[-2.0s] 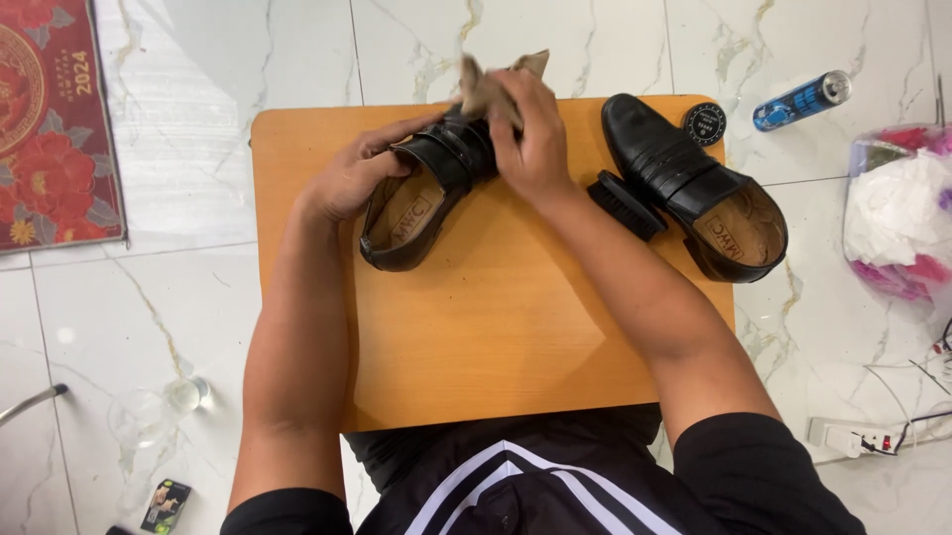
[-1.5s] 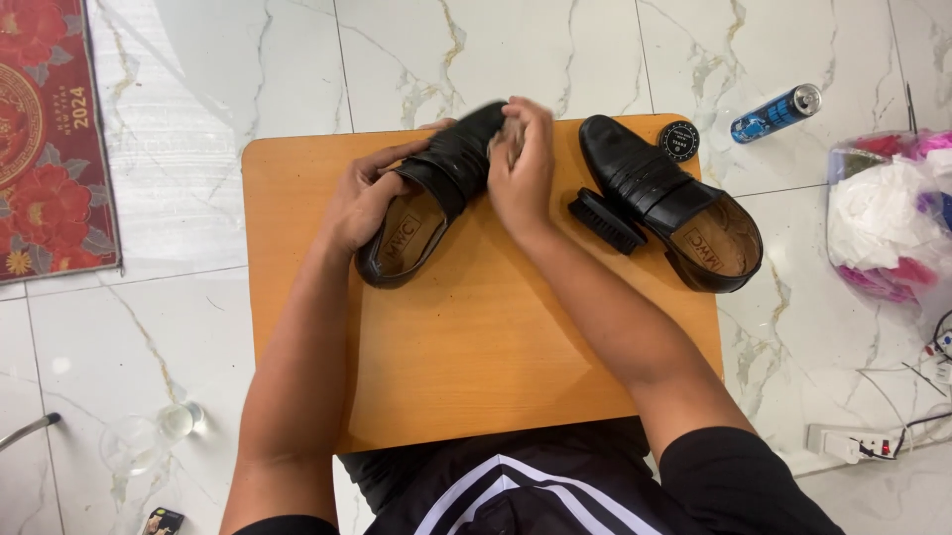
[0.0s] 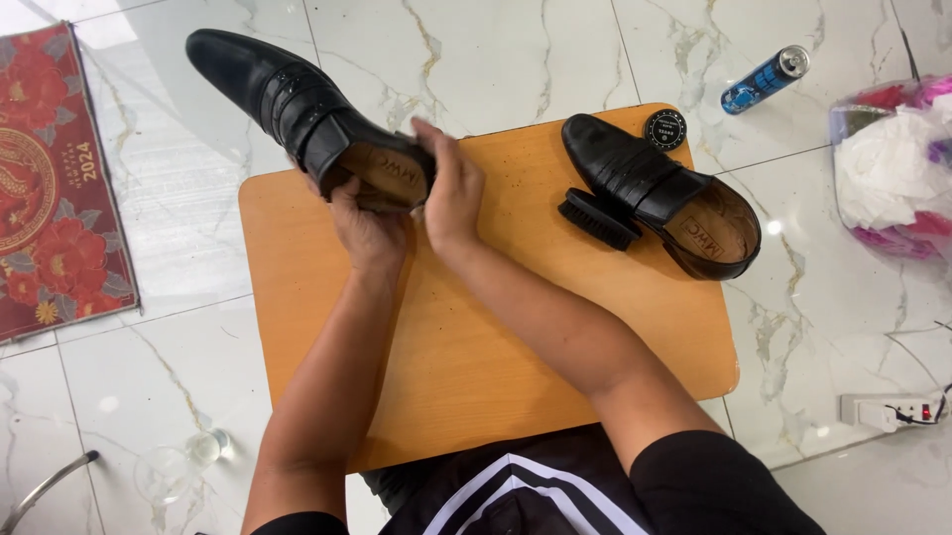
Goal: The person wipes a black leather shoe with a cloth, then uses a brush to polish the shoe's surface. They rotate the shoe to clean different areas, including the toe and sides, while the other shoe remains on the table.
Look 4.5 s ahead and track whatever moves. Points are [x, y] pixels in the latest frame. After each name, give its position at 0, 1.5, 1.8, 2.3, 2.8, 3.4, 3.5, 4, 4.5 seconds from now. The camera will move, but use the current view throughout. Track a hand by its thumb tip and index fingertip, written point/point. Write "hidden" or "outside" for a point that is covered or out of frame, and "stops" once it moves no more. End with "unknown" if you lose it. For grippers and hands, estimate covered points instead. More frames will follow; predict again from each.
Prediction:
black leather shoe: [309, 123] [508, 257] [469, 254] [453, 268] [455, 248] [459, 224] [455, 230] [466, 222] [463, 221]
crumpled brown cloth: hidden [531, 197] [538, 181] [493, 180] [399, 210] [476, 213] [433, 234] [526, 302] [678, 263]
left hand: [348, 167]/[344, 148] [436, 261]/[455, 249] [400, 251]/[421, 229] [396, 257]/[408, 241] [415, 229]/[416, 181] [404, 223]/[419, 196] [414, 219]/[421, 203] [404, 229]/[416, 202] [402, 232]/[410, 216]
right hand: [446, 139]/[419, 124] [560, 185]/[545, 176] [596, 153]/[580, 141] [495, 188]/[494, 166] [443, 237]/[428, 216] [506, 202]/[504, 217] [474, 211]/[477, 218] [534, 288]/[539, 285] [620, 288]/[631, 267]

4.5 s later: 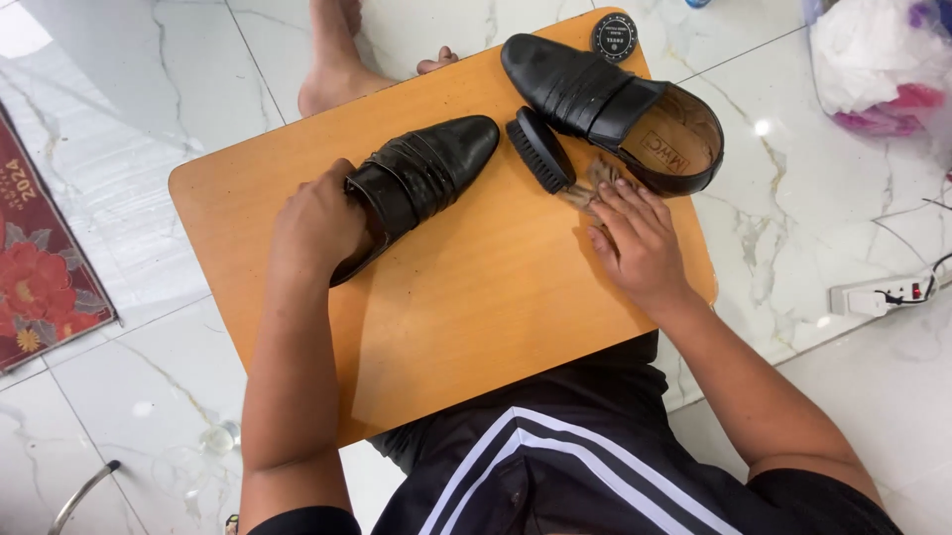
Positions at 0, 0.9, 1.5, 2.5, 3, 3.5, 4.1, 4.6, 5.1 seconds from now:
black leather shoe: [408, 183] [405, 186] [394, 184] [379, 177] [374, 182] [378, 178] [379, 173] [365, 177] [367, 168]
crumpled brown cloth: [598, 190] [571, 185] stops
black shoe brush: [541, 150] [521, 153] [419, 183] [401, 132] [374, 196] [413, 123] [417, 124] [372, 190] [401, 119]
left hand: [342, 205]/[351, 187] [338, 210]/[344, 184] [337, 204]/[332, 178] [327, 212]/[324, 186] [325, 214]/[324, 190] [326, 213]/[321, 188] [325, 208]/[319, 182] [318, 205]/[312, 179] [315, 206]/[309, 182]
right hand: [582, 228]/[592, 204] [514, 189]/[538, 136] [413, 201]/[410, 149] [390, 154]/[383, 98] [382, 206]/[376, 142] [403, 143]/[402, 88] [402, 143]/[396, 89] [374, 196]/[362, 138] [390, 134]/[386, 75]

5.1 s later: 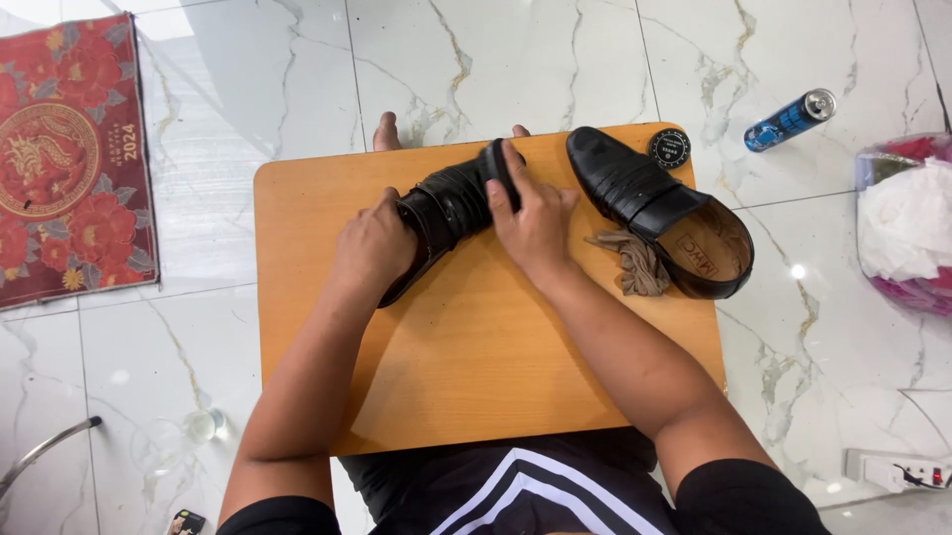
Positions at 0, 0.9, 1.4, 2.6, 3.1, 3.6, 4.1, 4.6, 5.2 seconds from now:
black leather shoe: [446, 208] [434, 208] [431, 203] [437, 199] [440, 196] [435, 200] [433, 198] [443, 187] [434, 187]
black shoe brush: [501, 177] [485, 181] [481, 192] [485, 189] [490, 186] [484, 189] [481, 186] [493, 173] [486, 172]
left hand: [395, 230]/[393, 208] [404, 224]/[402, 204] [395, 228]/[417, 153] [412, 224]/[430, 172] [405, 220]/[427, 167] [399, 223]/[427, 166] [392, 217]/[421, 164] [418, 189]/[440, 138] [394, 191]/[427, 140]
right hand: [482, 186]/[493, 139] [470, 200]/[481, 150] [464, 210]/[475, 158] [478, 203]/[483, 157] [482, 202]/[489, 156] [478, 202]/[485, 155] [476, 198]/[481, 152] [488, 182]/[490, 139] [481, 185]/[484, 137]

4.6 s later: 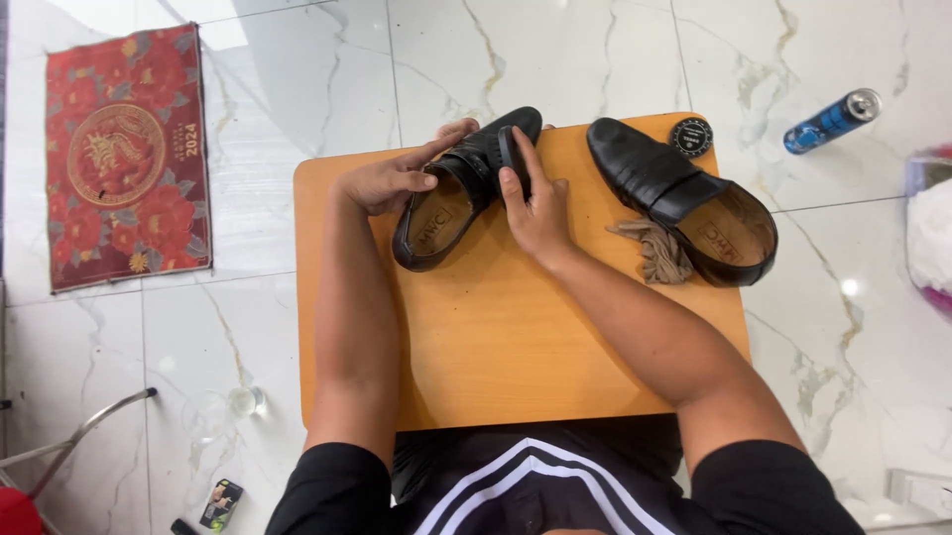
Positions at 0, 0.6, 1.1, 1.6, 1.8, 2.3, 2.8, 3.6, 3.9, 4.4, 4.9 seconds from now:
black shoe brush: [512, 162] [504, 161] [505, 166] [472, 208] [506, 158] [501, 165] [502, 166] stops
left hand: [438, 178]/[462, 129] [415, 180]/[448, 131] [409, 184]/[445, 139] [431, 190]/[462, 135] [432, 192]/[463, 137] [428, 183]/[460, 139] [431, 185]/[459, 139] stops
right hand: [506, 171]/[509, 128] [499, 174]/[503, 126] [498, 181]/[505, 132] [468, 228]/[467, 166] [493, 173]/[501, 122] [494, 182]/[504, 131] [496, 182]/[504, 134] [498, 183]/[506, 135] [497, 184]/[505, 137] [496, 186]/[507, 137] [488, 189]/[507, 136]

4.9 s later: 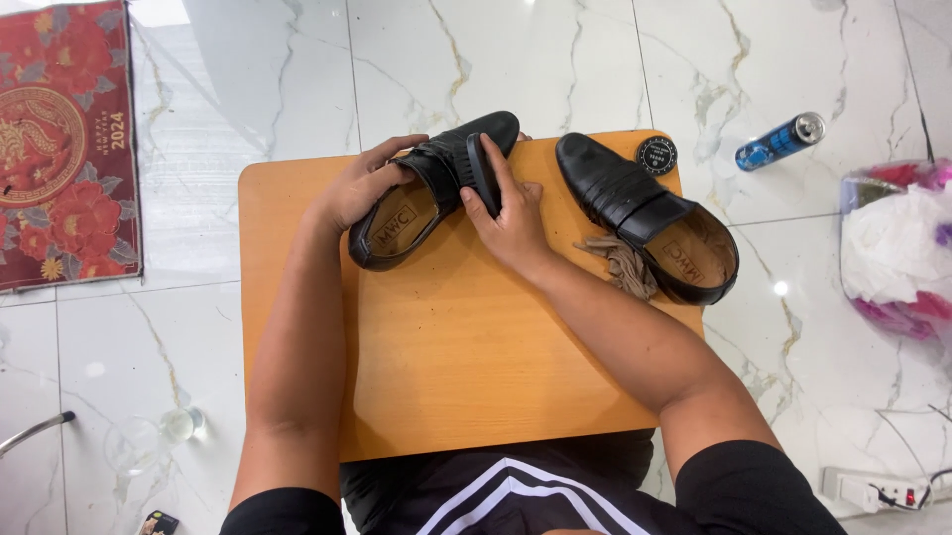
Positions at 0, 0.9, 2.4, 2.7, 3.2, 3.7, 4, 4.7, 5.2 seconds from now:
black shoe brush: [480, 174] [480, 172] [468, 184] [469, 181] [464, 188] [478, 173] [478, 170] [475, 181] [466, 185]
left hand: [414, 179]/[430, 139] [411, 177]/[428, 139] [405, 191]/[432, 147] [405, 187]/[432, 143] [401, 195]/[432, 148] stops
right hand: [464, 190]/[483, 138] [466, 185]/[485, 133] [454, 201]/[470, 141] [452, 201]/[469, 140] [450, 209]/[462, 147] [467, 194]/[476, 135] [461, 189]/[470, 131] [459, 196]/[472, 138] [452, 203]/[469, 142]

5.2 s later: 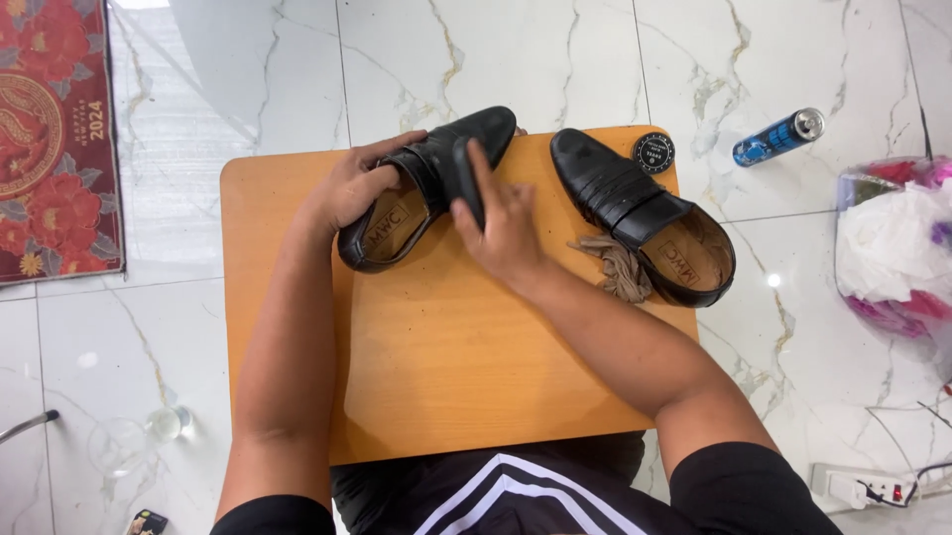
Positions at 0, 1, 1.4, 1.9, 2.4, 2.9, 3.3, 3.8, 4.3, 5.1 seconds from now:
black shoe brush: [464, 181] [471, 177] [461, 190] [478, 176] [477, 175] [481, 173] [484, 168] [475, 176] stops
right hand: [450, 199]/[468, 136] [458, 192]/[475, 133] [450, 210]/[463, 145] [466, 193]/[481, 134] [466, 196]/[480, 139] [469, 193]/[483, 136] [470, 187]/[486, 128] [464, 196]/[477, 138] stops

